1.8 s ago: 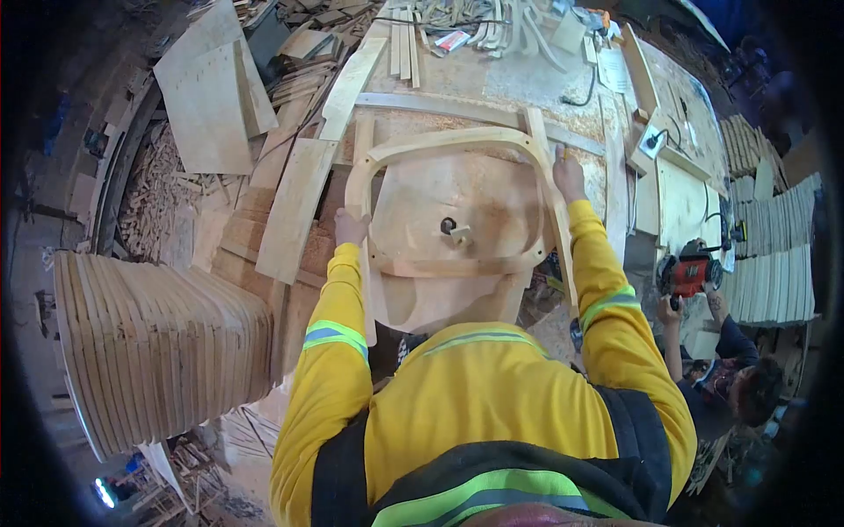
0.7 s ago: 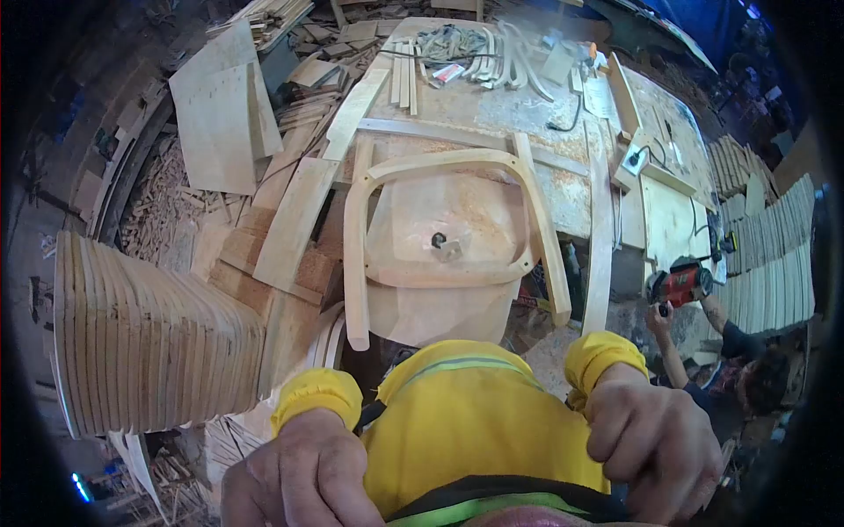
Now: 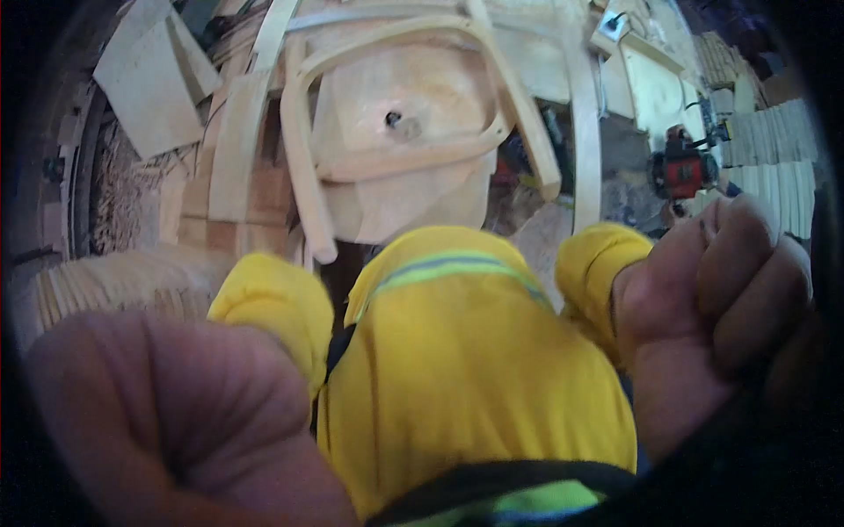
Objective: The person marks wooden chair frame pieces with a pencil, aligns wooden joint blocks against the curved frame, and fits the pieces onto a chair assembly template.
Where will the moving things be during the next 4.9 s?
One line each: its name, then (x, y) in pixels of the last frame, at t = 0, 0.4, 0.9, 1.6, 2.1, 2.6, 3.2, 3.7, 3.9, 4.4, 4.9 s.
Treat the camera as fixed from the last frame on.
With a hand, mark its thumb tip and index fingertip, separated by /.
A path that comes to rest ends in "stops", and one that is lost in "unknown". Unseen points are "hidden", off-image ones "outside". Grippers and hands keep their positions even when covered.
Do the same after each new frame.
yellow pencil: hidden (746, 395) (552, 223) (433, 233) (448, 221) (495, 210) (493, 186) (490, 209) (488, 218) (480, 219) (482, 219)
right hand: (732, 411)/(733, 395) (657, 468)/(728, 461) (540, 222)/(530, 209) (433, 243)/(430, 219) (458, 235)/(453, 214) (508, 233)/(501, 214) (509, 206)/(507, 201) (502, 230)/(501, 224) (499, 236)/(500, 231) (489, 239)/(489, 232) (491, 240)/(490, 232)

